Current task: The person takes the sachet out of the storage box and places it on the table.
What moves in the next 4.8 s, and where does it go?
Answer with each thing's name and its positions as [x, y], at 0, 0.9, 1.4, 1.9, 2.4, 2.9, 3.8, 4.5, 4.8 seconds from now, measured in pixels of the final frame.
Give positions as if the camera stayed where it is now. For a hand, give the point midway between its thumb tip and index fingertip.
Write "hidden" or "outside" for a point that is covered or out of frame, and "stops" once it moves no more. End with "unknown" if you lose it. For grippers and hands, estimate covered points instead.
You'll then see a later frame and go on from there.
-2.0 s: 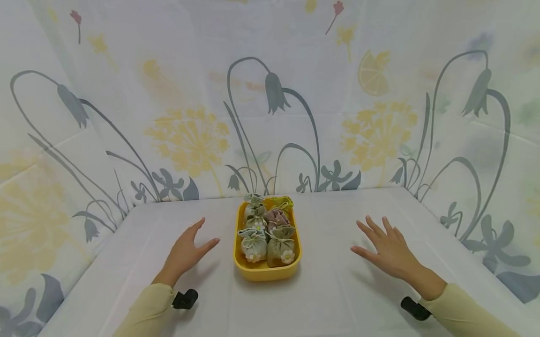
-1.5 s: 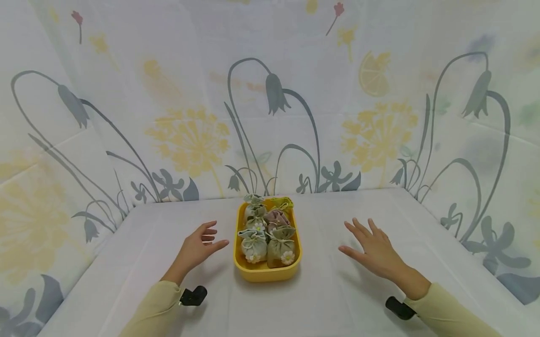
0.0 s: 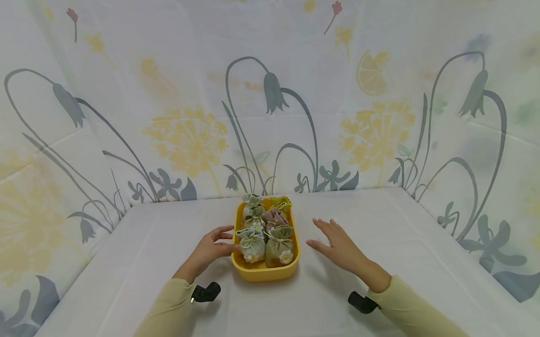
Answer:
olive-green sachet with daisy: [280, 247] [280, 247] [279, 247] [278, 249] [277, 249] [277, 246] [302, 247] [336, 242] [338, 238]
right hand: [312, 230] [296, 230] [289, 233] [283, 235] [280, 235] [283, 223] [311, 222] [347, 219] [348, 213]

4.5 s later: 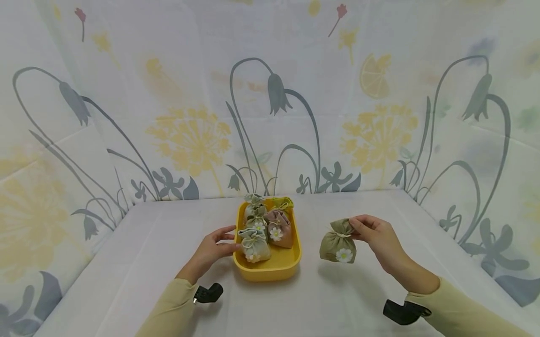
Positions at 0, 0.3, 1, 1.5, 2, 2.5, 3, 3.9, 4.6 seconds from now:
olive-green sachet with daisy: [338, 243] [340, 239] [330, 227] [318, 214] [317, 218] [321, 212] stops
right hand: [349, 221] [350, 214] [339, 207] [327, 196] [330, 201] [340, 203] [335, 211] [310, 218] [293, 215]

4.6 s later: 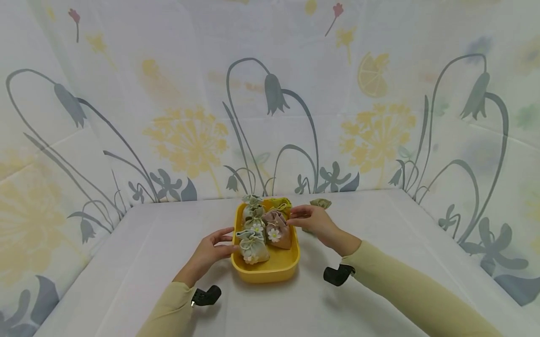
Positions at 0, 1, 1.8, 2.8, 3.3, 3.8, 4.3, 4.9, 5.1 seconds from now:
dusty-pink sachet with daisy: [278, 230] [278, 231] [278, 229] [304, 246] [326, 244] [318, 239] [318, 237] [314, 241] [314, 241]
right hand: [291, 216] [278, 217] [281, 212] [315, 223] [335, 224] [328, 219] [334, 219] [342, 230] [340, 234]

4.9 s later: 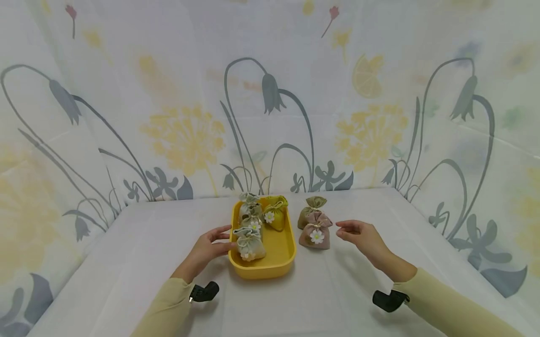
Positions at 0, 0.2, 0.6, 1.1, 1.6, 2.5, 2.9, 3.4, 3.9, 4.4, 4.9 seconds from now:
right hand: [337, 227] [335, 230] [323, 229] [307, 222] [295, 213] [288, 194] [284, 193] [277, 201] [277, 200] [278, 198] [282, 204]

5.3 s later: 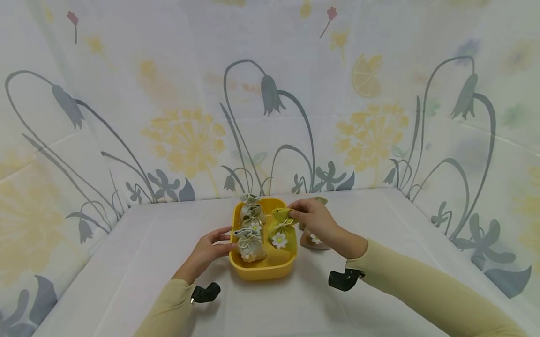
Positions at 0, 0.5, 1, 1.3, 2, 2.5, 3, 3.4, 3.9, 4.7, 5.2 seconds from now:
yellow-green sachet with daisy: [282, 231] [302, 243] [318, 246] [329, 252] [323, 247] stops
right hand: [290, 211] [311, 221] [331, 227] [332, 231] [330, 224] [316, 224] [294, 225] [280, 225] [260, 230] [250, 231] [255, 227]

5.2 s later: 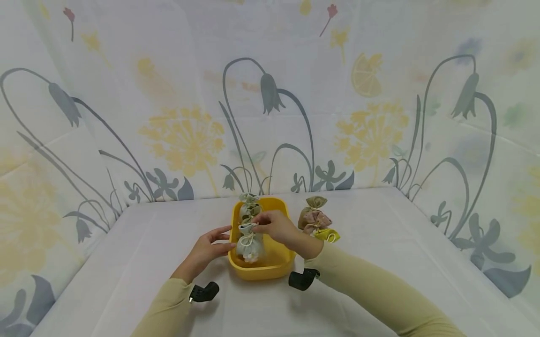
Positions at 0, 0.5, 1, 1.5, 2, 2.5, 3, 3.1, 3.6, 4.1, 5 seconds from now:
pale blue sachet with daisy: [250, 244] [255, 251] [276, 255] [313, 257] [356, 238] [354, 216] [341, 216] [340, 218] [340, 218] [340, 218] hidden
right hand: [255, 227] [263, 231] [284, 233] [322, 235] [366, 216] [363, 197] [349, 199] [347, 200] [350, 203] [357, 207] [324, 215]

